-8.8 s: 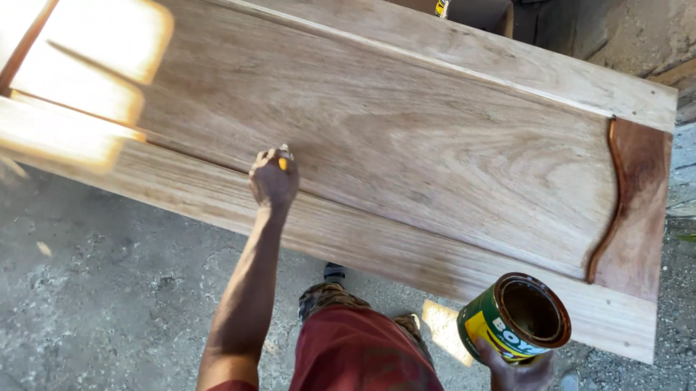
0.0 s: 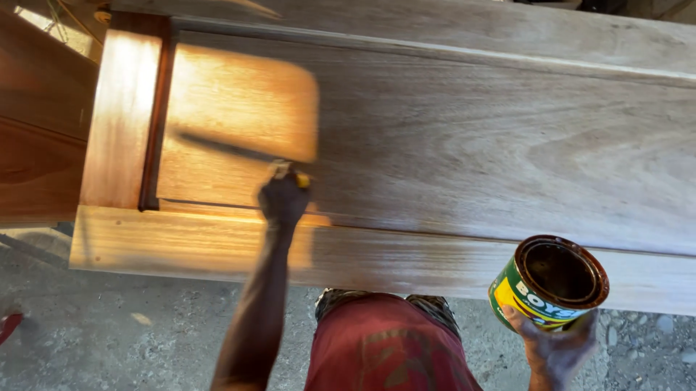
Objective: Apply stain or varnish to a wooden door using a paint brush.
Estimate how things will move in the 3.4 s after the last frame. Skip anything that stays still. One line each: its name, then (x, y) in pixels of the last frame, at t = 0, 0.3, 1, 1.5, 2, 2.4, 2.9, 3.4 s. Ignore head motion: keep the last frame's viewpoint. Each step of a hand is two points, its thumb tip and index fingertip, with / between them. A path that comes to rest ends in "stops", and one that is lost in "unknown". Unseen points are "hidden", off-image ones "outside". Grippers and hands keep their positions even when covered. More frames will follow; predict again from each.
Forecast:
yellow-handled paint brush: (296, 176) (453, 204) (312, 169) (532, 172) (342, 170) (525, 217) (312, 149) (535, 166)
green and yellow varnish can: hidden (563, 290) (611, 271) (631, 288) (631, 283) (631, 289) (632, 285) (635, 294)
left hand: (304, 180)/(295, 171) (456, 207)/(453, 195) (327, 163)/(320, 170) (537, 174)/(531, 175) (348, 162)/(344, 165) (521, 217)/(517, 211) (329, 145)/(316, 149) (538, 163)/(534, 162)

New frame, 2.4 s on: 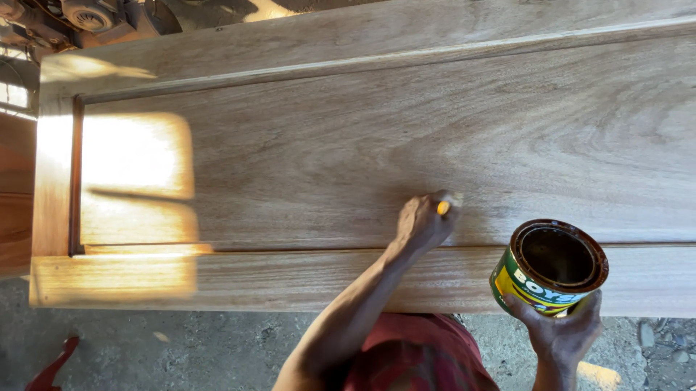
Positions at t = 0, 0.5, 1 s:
yellow-handled paint brush: (448, 204) (238, 168) (456, 148)
left hand: (442, 205)/(442, 199) (253, 162)/(245, 167) (457, 146)/(456, 145)

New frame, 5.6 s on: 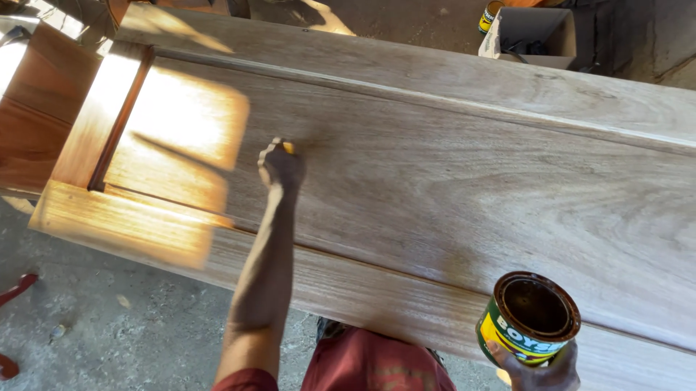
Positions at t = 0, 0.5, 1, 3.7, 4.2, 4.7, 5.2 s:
yellow-handled paint brush: (287, 148) (443, 175) (399, 137) (153, 238) (284, 277) (146, 240) (257, 275)
green and yellow varnish can: (529, 320) (535, 337) (541, 326) hidden hidden (384, 290) (386, 287)
left hand: (300, 144)/(294, 147) (436, 160)/(436, 163) (401, 141)/(393, 139) (161, 229)/(166, 233) (278, 275)/(284, 269) (151, 234)/(156, 231) (256, 276)/(256, 273)

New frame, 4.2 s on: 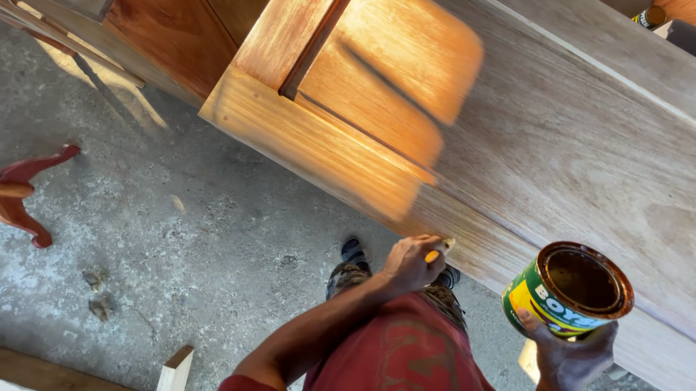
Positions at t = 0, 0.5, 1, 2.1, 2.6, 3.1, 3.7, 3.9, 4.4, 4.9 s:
yellow-handled paint brush: (439, 251) (295, 171) (404, 240) (328, 159) (443, 250) (287, 158) (258, 111) (276, 102) (370, 155) (341, 168)
green and yellow varnish can: hidden (564, 294) (566, 292) hidden hidden (500, 264) (470, 255) (464, 253) (463, 224) (463, 199)
left hand: (435, 247)/(437, 241) (304, 166)/(306, 165) (403, 240)/(404, 237) (342, 155)/(337, 155) (441, 251)/(442, 246) (296, 158)/(286, 144) (274, 110)/(272, 113) (287, 110)/(279, 104) (365, 149)/(364, 148) (334, 153)/(330, 161)

